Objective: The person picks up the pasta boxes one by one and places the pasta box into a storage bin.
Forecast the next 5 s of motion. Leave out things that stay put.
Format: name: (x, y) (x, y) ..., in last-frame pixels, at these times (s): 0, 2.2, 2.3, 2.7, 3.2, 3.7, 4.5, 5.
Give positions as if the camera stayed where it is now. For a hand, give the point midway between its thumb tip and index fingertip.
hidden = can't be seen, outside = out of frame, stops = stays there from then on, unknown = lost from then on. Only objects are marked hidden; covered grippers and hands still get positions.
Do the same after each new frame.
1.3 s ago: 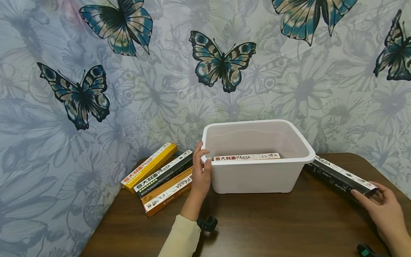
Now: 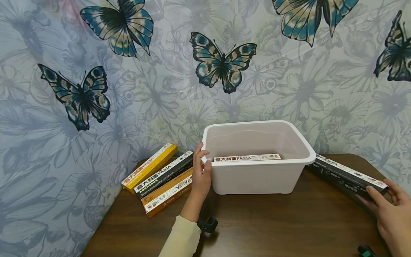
black pasta box: (345, 176) (338, 138) (334, 139) (318, 144) (310, 145) (303, 143) (292, 146) (277, 150)
right hand: (379, 184) (400, 149) unknown

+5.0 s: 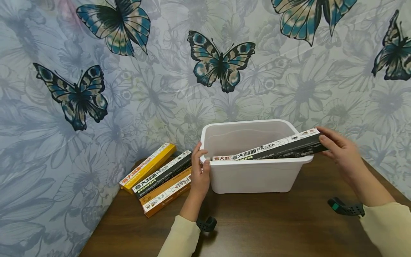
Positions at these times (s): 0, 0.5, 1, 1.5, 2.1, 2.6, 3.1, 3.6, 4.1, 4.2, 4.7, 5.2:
black pasta box: (275, 150) (264, 154) (258, 156) stops
left hand: (208, 156) (208, 156) (208, 156) (208, 156) (208, 156) (208, 156) (208, 156) (208, 157) (208, 156) (208, 155) (202, 161) (189, 175)
right hand: (320, 133) (305, 137) (296, 144) (293, 147) (298, 143) (302, 145) (303, 146) (304, 147) stops

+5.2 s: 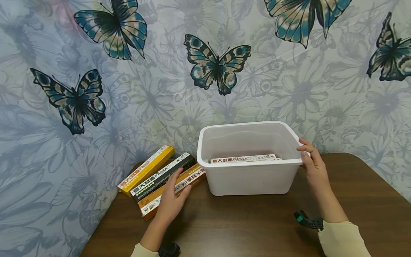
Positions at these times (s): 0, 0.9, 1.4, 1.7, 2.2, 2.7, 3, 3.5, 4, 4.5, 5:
left hand: (187, 177) (165, 189) (158, 193) (156, 196) (151, 205) (149, 208) (149, 208) (147, 202) (139, 198) stops

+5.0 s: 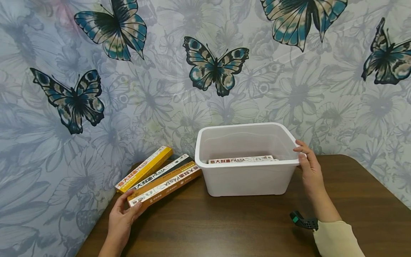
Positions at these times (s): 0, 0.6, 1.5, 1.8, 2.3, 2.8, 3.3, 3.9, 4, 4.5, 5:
orange-brown pasta box: (165, 186) (160, 176) (168, 150) (176, 151) (185, 148) (196, 144) (205, 144) (212, 146) (214, 147) (221, 152) (228, 151)
left hand: (135, 197) (129, 190) (135, 166) (141, 163) (148, 156) (160, 150) (171, 146) (182, 142) (186, 142) (197, 144) (203, 142)

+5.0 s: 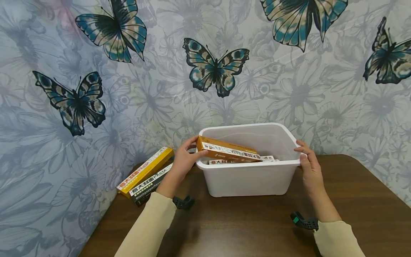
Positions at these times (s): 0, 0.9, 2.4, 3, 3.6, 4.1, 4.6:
orange-brown pasta box: (228, 152) (239, 155) stops
left hand: (203, 143) (207, 142) (197, 147) (193, 159) (179, 167) (166, 169) (152, 174)

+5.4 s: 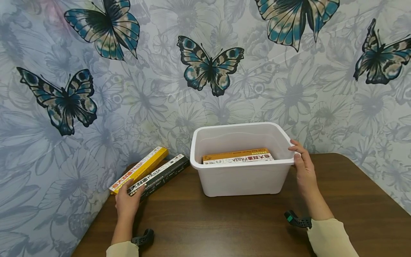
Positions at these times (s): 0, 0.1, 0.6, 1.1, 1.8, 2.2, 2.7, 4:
black pasta box: (157, 177) (157, 176) (159, 176) (158, 176) (157, 174) (155, 173) (155, 171) (154, 158)
left hand: (135, 184) (135, 185) (141, 190) (140, 191) (135, 185) (132, 182) (132, 179) (128, 168)

